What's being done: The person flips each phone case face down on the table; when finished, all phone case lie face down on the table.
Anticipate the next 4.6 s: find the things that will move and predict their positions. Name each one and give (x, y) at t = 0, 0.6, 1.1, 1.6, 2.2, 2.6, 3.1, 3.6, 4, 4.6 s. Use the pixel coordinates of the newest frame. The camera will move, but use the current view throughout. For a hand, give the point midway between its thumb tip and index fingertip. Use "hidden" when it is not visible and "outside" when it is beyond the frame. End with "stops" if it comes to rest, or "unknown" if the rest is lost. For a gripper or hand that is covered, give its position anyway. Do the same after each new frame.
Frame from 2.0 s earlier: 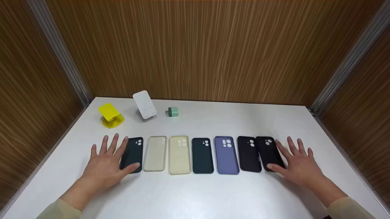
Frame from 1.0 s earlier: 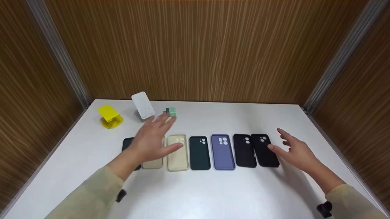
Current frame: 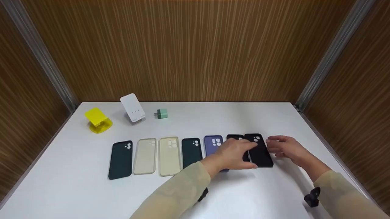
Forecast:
left hand: (260, 153) (261, 161) (259, 161) (259, 161) (259, 160) (260, 158) (269, 148) (267, 149) (263, 145) (260, 145)
right hand: (270, 138) (267, 145) (266, 145) (268, 144) (267, 143) (267, 143) (267, 142) (265, 141) (261, 140) (259, 141)

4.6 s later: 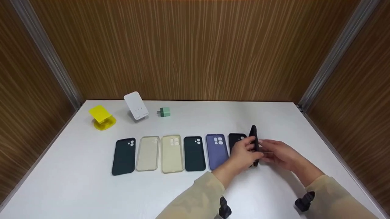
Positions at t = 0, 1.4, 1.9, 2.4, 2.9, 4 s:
black phone case with diagonal camera holes: (255, 145) (264, 143) (265, 145) (263, 147) stops
right hand: (260, 140) (270, 136) stops

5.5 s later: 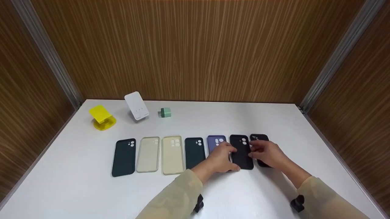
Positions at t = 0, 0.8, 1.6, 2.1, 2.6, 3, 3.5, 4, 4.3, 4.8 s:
black phone case with vertical camera holes: (241, 152) (242, 149) (242, 146) (240, 145) (240, 144) (239, 143) (238, 145) (241, 144) stops
left hand: (241, 158) (242, 152) (250, 152) (249, 148) (248, 148) (248, 148) (246, 146) (244, 143) (242, 143) (240, 144)
right hand: (252, 147) (253, 140) (252, 139) (249, 139) (249, 139) (247, 140) (245, 140) (245, 139) (248, 138) (249, 138)

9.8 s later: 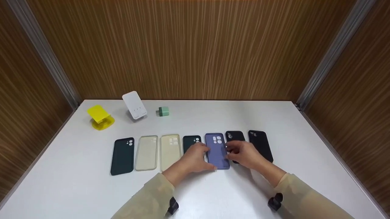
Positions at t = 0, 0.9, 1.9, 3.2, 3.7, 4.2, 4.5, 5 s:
purple phone case: (217, 151) (217, 150) (218, 148) (217, 149) (216, 148) (214, 145) (211, 145) (212, 141)
left hand: (216, 158) (216, 157) (217, 154) (223, 158) (226, 156) (223, 150) (217, 146) (211, 142)
right hand: (229, 149) (231, 144) (230, 143) (227, 144) (226, 143) stops

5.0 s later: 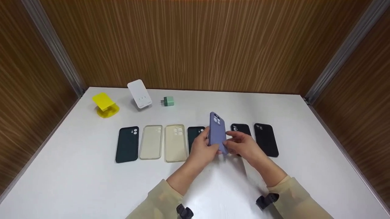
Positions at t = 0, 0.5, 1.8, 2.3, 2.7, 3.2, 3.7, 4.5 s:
purple phone case: (218, 133) (220, 133) (222, 139) stops
left hand: (217, 134) (217, 134) (218, 144) (218, 143) (212, 138) (197, 143) (197, 147) (197, 147)
right hand: (229, 136) (231, 134) (233, 138) (233, 138) (232, 136) (216, 138) (211, 142) (211, 143)

